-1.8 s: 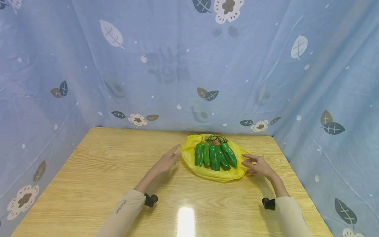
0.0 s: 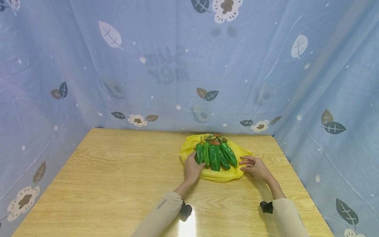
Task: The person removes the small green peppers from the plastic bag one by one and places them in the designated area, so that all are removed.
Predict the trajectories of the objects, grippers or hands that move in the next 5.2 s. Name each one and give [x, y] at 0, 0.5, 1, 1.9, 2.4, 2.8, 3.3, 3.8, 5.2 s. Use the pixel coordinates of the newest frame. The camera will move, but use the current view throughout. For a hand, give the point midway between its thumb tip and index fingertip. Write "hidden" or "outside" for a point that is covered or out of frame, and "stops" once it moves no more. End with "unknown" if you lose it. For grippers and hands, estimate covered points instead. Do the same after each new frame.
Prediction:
dark green pepper: [200, 153] [200, 154] [200, 152] [194, 143] [184, 141] [172, 139] [165, 142] [169, 147] [171, 149]
left hand: [202, 158] [202, 161] [202, 162] [196, 150] [185, 147] [173, 145] [167, 149] [171, 154] [174, 160]

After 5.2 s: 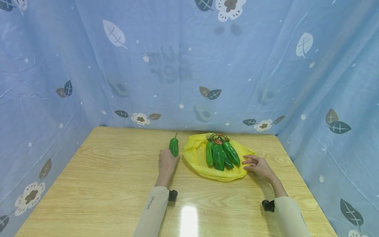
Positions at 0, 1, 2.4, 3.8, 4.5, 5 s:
left hand: [176, 159] [176, 146] [206, 152] [213, 159] stops

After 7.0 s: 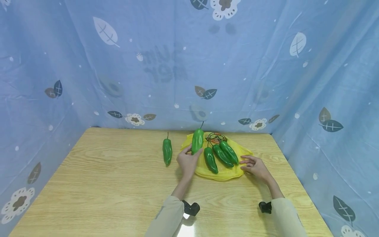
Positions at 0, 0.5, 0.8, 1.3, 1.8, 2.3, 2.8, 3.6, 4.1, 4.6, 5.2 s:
light green pepper: [197, 142] [187, 141] [179, 140] [163, 143] [160, 148] [156, 150] stops
left hand: [199, 147] [188, 146] [180, 146] [164, 149] [160, 154] [157, 155] [157, 155] [156, 156] [156, 157] [148, 151] [170, 147]

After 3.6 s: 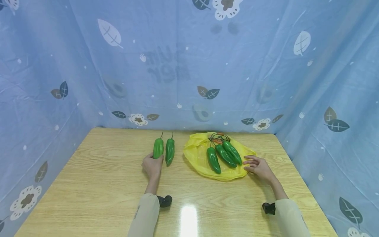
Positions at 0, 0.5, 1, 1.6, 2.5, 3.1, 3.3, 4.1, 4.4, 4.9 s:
left hand: [159, 155] [159, 156] [151, 151] [172, 147] [202, 151] [214, 152] [215, 152] [216, 158] stops

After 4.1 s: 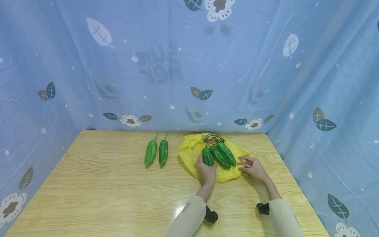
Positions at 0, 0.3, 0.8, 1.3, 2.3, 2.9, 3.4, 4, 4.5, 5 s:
dark green pepper: [208, 158] [208, 158] [207, 157] [205, 155] [198, 150] [180, 151] [159, 159] [135, 149] stops
left hand: [210, 159] [210, 161] [210, 160] [209, 159] [199, 154] [181, 156] [159, 164] [135, 154] [133, 151] [134, 151]

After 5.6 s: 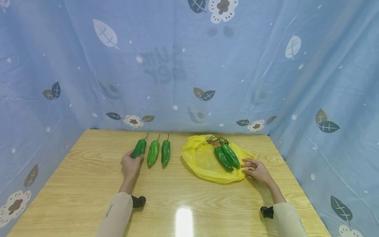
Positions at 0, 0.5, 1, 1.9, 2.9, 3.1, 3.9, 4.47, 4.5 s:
left hand: [138, 153] [138, 154] [139, 156] [163, 143] [223, 156] [227, 158] [225, 163] stops

